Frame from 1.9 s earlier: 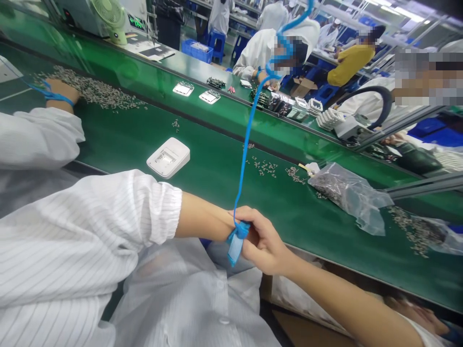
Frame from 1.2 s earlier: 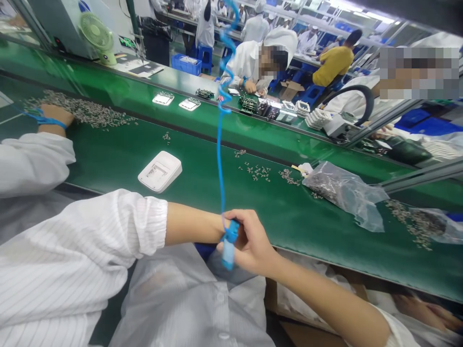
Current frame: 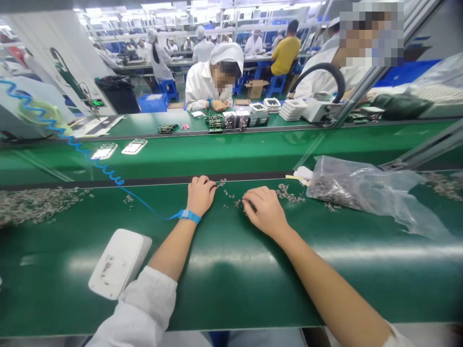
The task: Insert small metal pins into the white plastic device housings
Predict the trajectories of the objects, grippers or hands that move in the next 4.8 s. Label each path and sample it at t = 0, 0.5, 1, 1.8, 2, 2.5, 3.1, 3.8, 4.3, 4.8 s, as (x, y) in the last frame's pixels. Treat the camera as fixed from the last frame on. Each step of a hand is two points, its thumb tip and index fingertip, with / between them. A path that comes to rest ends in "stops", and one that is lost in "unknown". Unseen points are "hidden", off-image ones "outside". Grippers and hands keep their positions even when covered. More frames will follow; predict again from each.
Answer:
tangled bunch of small metal pins: (238, 203) (238, 203) (238, 203) (238, 203) (238, 202) (237, 200) (240, 203) (239, 204) (242, 213) (243, 210)
left hand: (215, 187)/(216, 186) (214, 192)/(215, 190) (211, 189)/(217, 186) (214, 192)/(216, 193) (219, 193)/(222, 194) (236, 201)/(234, 200) (237, 207)/(239, 205) (239, 208)/(239, 213) (244, 212)/(241, 219) (247, 217)/(241, 214)
right hand: (246, 199)/(243, 200) (244, 203)/(241, 205) (244, 204)/(241, 206) (242, 204)/(240, 201) (242, 204)/(240, 201) (242, 205)/(239, 200) (245, 206)/(239, 203) (242, 208)/(239, 206) (240, 206)/(247, 213) (242, 200)/(246, 212)

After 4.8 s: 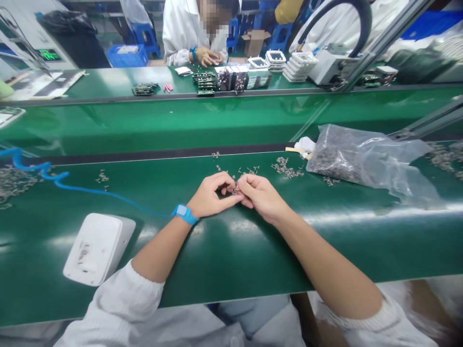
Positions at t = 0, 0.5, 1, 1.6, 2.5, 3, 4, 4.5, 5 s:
tangled bunch of small metal pins: (237, 191) (237, 187) (235, 183) (234, 184) (235, 180) (234, 190) (238, 193) (233, 185) (237, 183)
left hand: (241, 198)/(235, 195) (235, 187)/(236, 191) (232, 186)/(237, 185) (233, 182)/(231, 184) (231, 183)/(230, 185) (236, 190)/(231, 193) (238, 194)/(239, 193) (234, 183)/(228, 183) (235, 186)/(236, 186)
right hand: (237, 180)/(241, 192) (238, 177)/(241, 190) (235, 185)/(239, 194) (240, 185)/(236, 191) (237, 184)/(239, 185) (237, 190)/(235, 193) (234, 193)/(243, 200) (234, 190)/(233, 181) (237, 182)/(241, 189)

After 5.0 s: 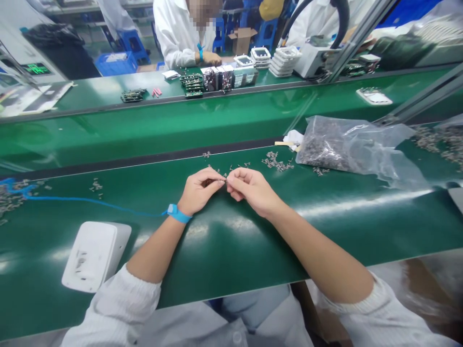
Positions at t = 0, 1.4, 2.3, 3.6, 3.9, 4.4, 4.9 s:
left hand: (225, 184)/(226, 184) (224, 183)/(226, 187) (225, 185)/(226, 191) (222, 185)/(223, 190) (225, 189)/(226, 194) (226, 188)/(226, 193) (227, 186)/(230, 188)
right hand: (225, 179)/(231, 186) (227, 185)/(220, 178) (226, 187)/(227, 183) (224, 189)/(220, 181) (229, 189)/(221, 193) (228, 184)/(230, 180) (230, 180)/(232, 178)

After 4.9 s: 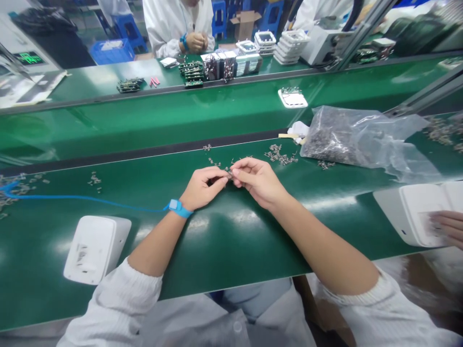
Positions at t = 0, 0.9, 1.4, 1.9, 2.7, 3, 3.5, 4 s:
left hand: (229, 178)/(232, 180) (228, 178)/(224, 176) (226, 178)/(222, 176) (193, 164)/(194, 163) (201, 156)/(204, 147) (204, 155)/(207, 152) (191, 154)/(195, 154) (209, 170)/(208, 170)
right hand: (231, 171)/(234, 169) (230, 177)/(228, 172) (227, 183)/(228, 175) (260, 176)/(253, 179) (238, 171)/(234, 174) (239, 169)/(234, 172) (237, 171)/(233, 175) (224, 181)/(222, 164)

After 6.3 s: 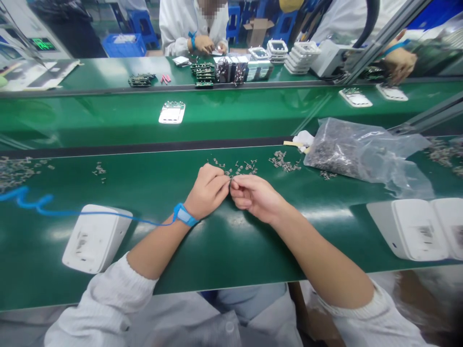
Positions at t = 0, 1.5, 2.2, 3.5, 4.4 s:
left hand: (227, 182)/(230, 184) (222, 172)/(225, 171) (225, 173)/(221, 174) (226, 175)/(222, 176) (228, 180)/(225, 184)
right hand: (231, 178)/(238, 187) (228, 188)/(226, 190) (234, 178)/(230, 177) (237, 178)/(225, 169) (233, 181)/(228, 182)

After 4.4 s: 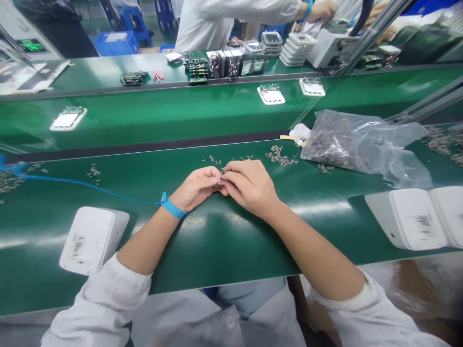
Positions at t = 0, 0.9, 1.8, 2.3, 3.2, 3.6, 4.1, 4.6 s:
tangled bunch of small metal pins: (222, 179) (226, 177) (226, 178) (223, 175) (224, 180) (225, 176) (232, 173) (232, 173)
left hand: (222, 178)/(219, 182) (223, 179)/(224, 180) (229, 184)/(226, 179) (219, 178)/(219, 180) (224, 183)/(223, 181) (223, 180)/(223, 179) (209, 168)/(209, 169) (197, 160)/(193, 164)
right hand: (228, 179)/(223, 180) (232, 166)/(236, 192) (228, 172)/(231, 189) (228, 168)/(230, 183) (226, 181)/(229, 189) (228, 173)/(240, 191) (239, 160)/(241, 169) (252, 168)/(244, 168)

